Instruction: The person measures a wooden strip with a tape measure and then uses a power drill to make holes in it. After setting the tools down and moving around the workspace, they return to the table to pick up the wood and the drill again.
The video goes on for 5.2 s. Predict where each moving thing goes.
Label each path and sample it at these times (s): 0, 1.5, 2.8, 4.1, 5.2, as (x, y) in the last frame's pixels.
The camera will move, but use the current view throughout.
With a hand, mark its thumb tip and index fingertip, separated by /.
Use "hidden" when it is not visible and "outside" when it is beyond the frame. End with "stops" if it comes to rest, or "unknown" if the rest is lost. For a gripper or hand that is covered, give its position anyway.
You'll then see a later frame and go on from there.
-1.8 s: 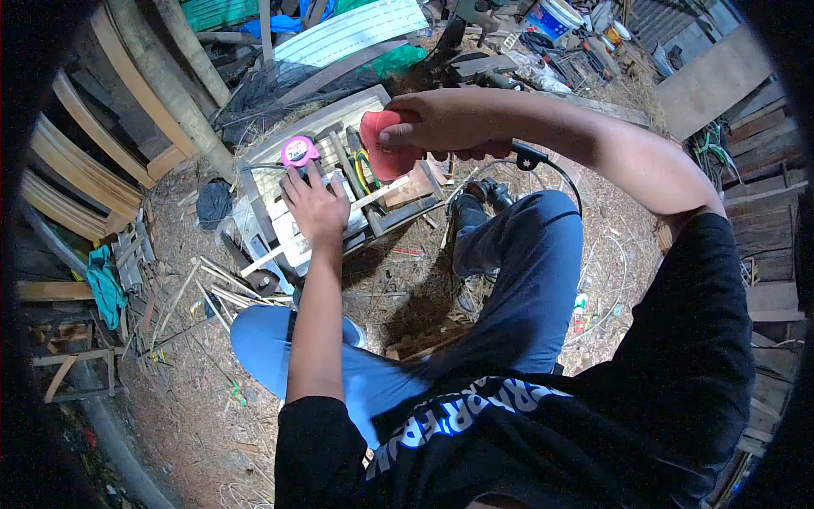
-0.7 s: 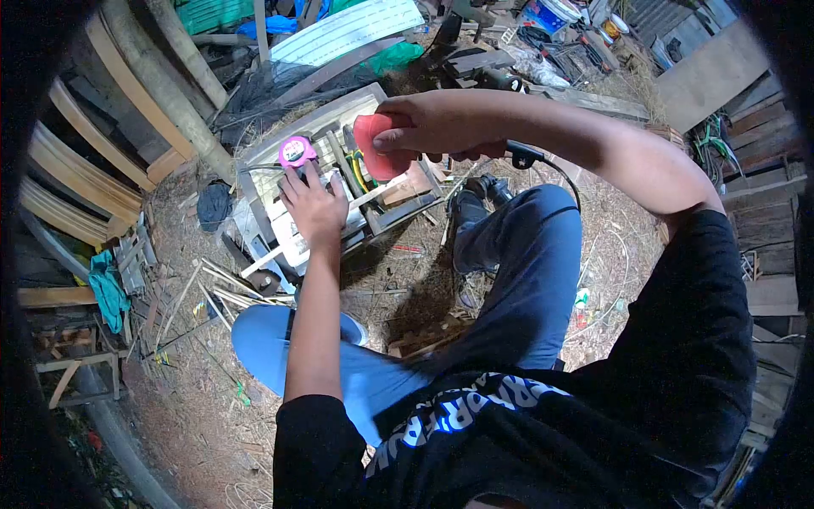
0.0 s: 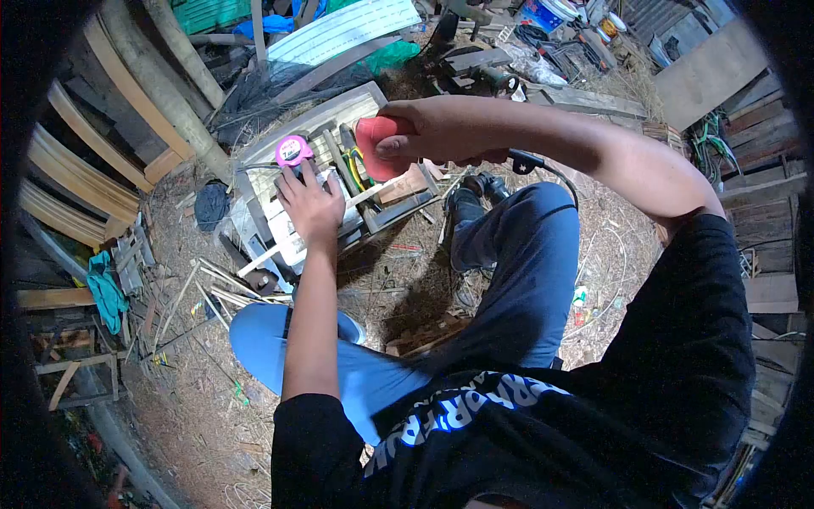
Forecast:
red power drill: (383, 149) (383, 140) (375, 139) (370, 162) (535, 144)
right hand: (383, 152)/(389, 133) (386, 135)/(393, 121) (372, 124)/(395, 135) (376, 176)/(378, 154) (564, 150)/(544, 117)

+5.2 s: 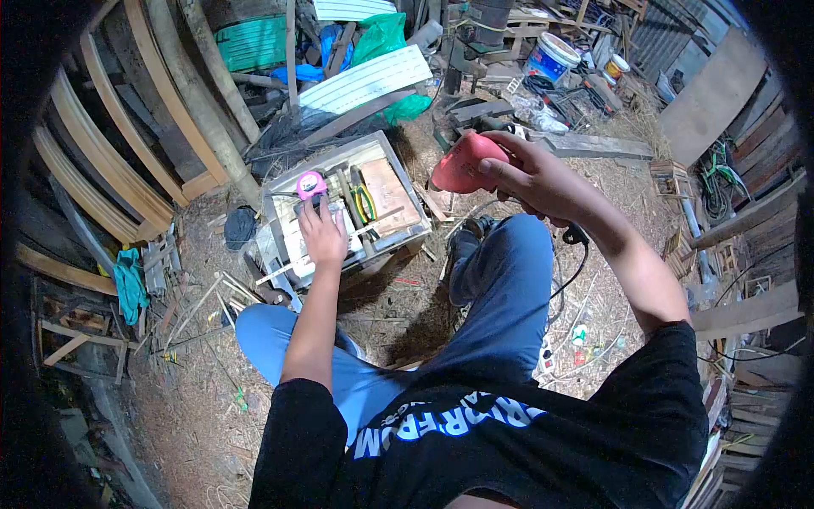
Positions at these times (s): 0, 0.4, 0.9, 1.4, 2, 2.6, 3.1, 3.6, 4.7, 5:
red power drill: (467, 165) (478, 169) (475, 173) (465, 182) (456, 182) (440, 185) (426, 187) (391, 184) (368, 185) (364, 185)
thin pale wooden strip: (328, 246) (327, 242) (325, 240) (309, 240) (309, 238) (308, 240) (310, 246) stops
left hand: (338, 214)/(321, 196) (335, 211)/(316, 195) (353, 227)/(350, 218) (337, 233)/(339, 224) (331, 234)/(339, 220) (336, 233)/(362, 218) (342, 229)/(352, 218) (338, 216)/(331, 196) (338, 212)/(322, 192) unknown
right hand: (481, 165)/(480, 146) (490, 169)/(488, 150) (486, 172)/(483, 152) (475, 185)/(474, 168) (464, 185)/(466, 167) (448, 186)/(451, 168) (434, 189)/(438, 168) (396, 184)/(402, 163) (368, 183)/(377, 169) (364, 186)/(374, 171)

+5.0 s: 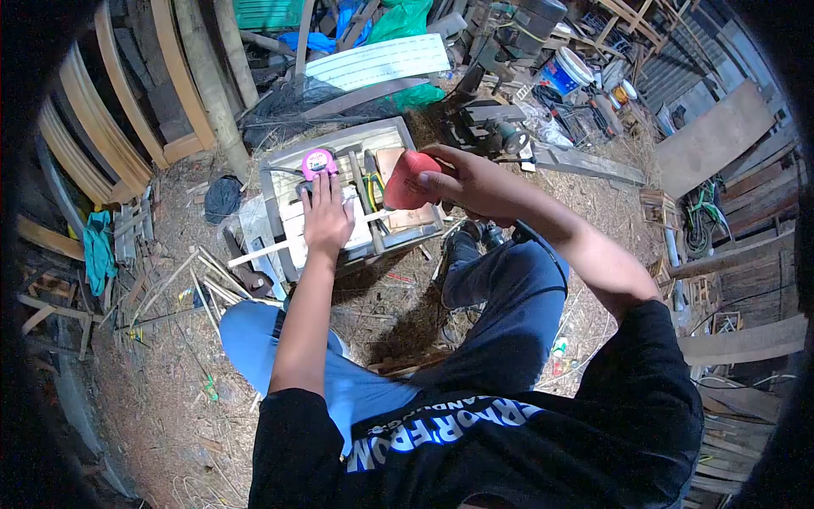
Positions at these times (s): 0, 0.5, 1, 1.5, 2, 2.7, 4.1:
red power drill: (412, 181) (404, 175) (397, 177) (398, 169) (402, 163) (402, 161) (399, 174)
right hand: (418, 183)/(421, 166) (407, 168)/(414, 164) (398, 170)/(405, 153) (399, 155)/(410, 157) (403, 143)/(412, 152) (404, 146)/(408, 155) (405, 171)/(399, 166)

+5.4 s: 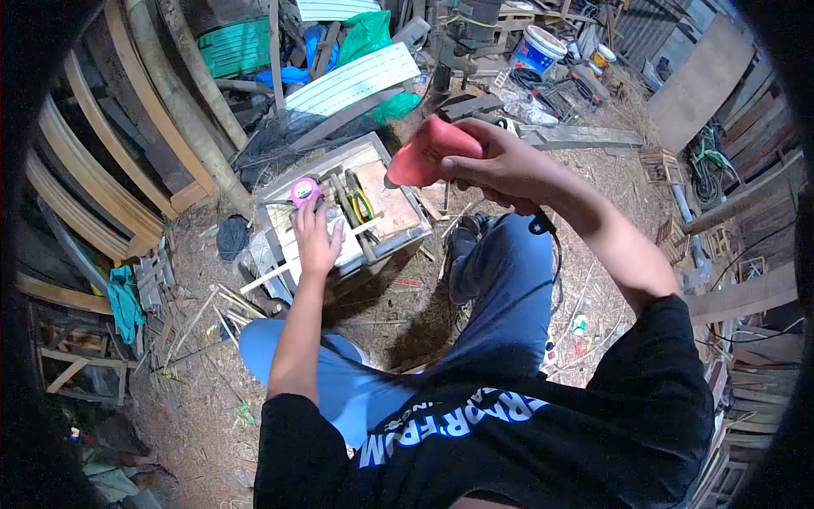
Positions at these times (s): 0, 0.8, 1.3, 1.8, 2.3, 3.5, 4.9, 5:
red power drill: (431, 154) (513, 145) (536, 157) (531, 166) (545, 168) (552, 169) (559, 173) (559, 173)
thin pale wooden strip: (313, 252) (324, 204) (331, 155) (348, 138) (354, 134) (381, 126) (402, 131) (401, 131)
left hand: (339, 222)/(326, 203) (355, 193)/(354, 179) (363, 143)/(364, 128) (378, 122)/(379, 105) (386, 115)/(388, 96) (422, 108)/(430, 85) (442, 113)/(449, 94) (441, 114)/(448, 95)
right hand: (439, 166)/(443, 143) (538, 171)/(534, 132) (554, 214)/(571, 143) (543, 225)/(570, 156) (554, 228)/(582, 161) (554, 227)/(587, 167) (557, 229)/(590, 175) (556, 230)/(589, 175)

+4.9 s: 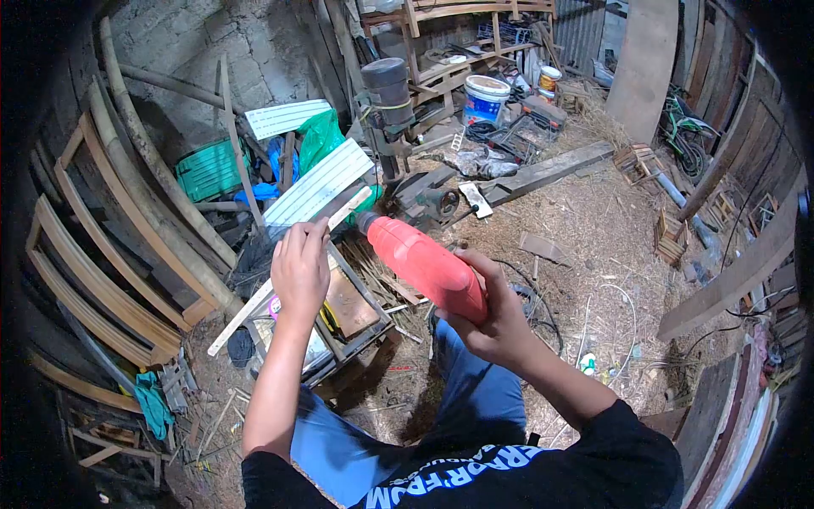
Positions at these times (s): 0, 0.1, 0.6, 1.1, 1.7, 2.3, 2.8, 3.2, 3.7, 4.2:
red power drill: (424, 266) (423, 267) (420, 268) (414, 271) (408, 270) (405, 276) (410, 280) (409, 280) (413, 280) (408, 286)
thin pale wooden strip: (289, 268) (288, 269) (286, 270) (291, 272) (290, 266) (291, 274) (289, 275) (291, 282) (297, 287) (294, 279)
left hand: (323, 239)/(322, 221) (323, 240)/(322, 222) (319, 243)/(318, 224) (326, 246)/(327, 227) (322, 241)/(322, 224) (322, 250)/(322, 234) (323, 251)/(323, 235) (324, 257)/(324, 239) (330, 260)/(329, 241) (323, 255)/(323, 239)
right hand: (440, 320)/(458, 256) (439, 321)/(456, 257) (436, 322)/(452, 259) (434, 326)/(445, 265) (423, 325)/(439, 263) (421, 329)/(437, 269) (425, 335)/(439, 273) (426, 334)/(439, 273) (427, 333)/(438, 268) (427, 340)/(434, 277)

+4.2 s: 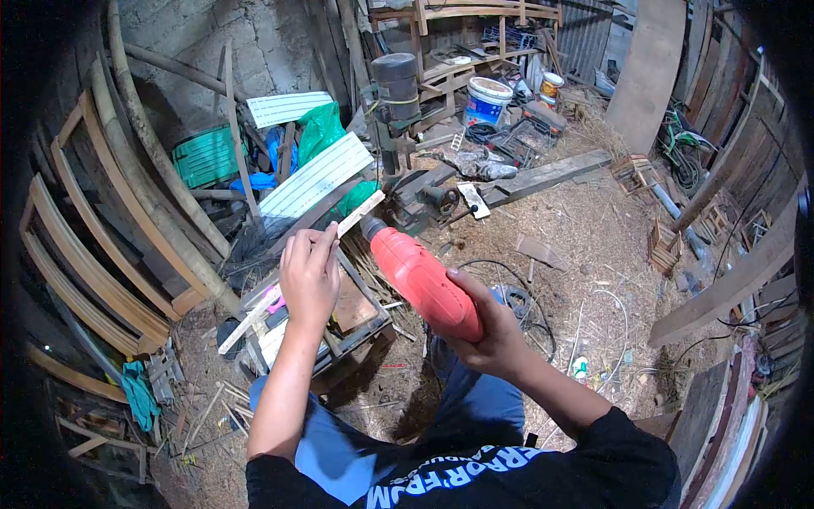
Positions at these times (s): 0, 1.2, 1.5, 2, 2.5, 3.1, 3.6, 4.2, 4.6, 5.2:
red power drill: (424, 280) (418, 285) (416, 288) (404, 287) (442, 284) (434, 299) (415, 300) (407, 301) (405, 310) (393, 308)
thin pale wooden strip: (300, 268) (296, 278) (294, 282) (282, 281) (275, 263) (280, 263) (270, 265) (265, 269) (261, 280) (253, 276)
left hand: (332, 245)/(333, 228) (329, 254)/(329, 238) (330, 259)/(330, 242) (312, 253)/(311, 238) (297, 243)/(298, 224) (305, 243)/(306, 223) (295, 248)/(295, 228) (293, 250)/(292, 230) (292, 258)/(292, 240) (285, 256)/(285, 241)
right hand: (439, 335)/(452, 271) (437, 338)/(442, 277) (434, 344)/(441, 279) (426, 341)/(432, 278) (458, 345)/(486, 281) (446, 356)/(478, 301) (428, 359)/(455, 304) (422, 358)/(446, 304) (420, 364)/(441, 312) (415, 361)/(425, 313)

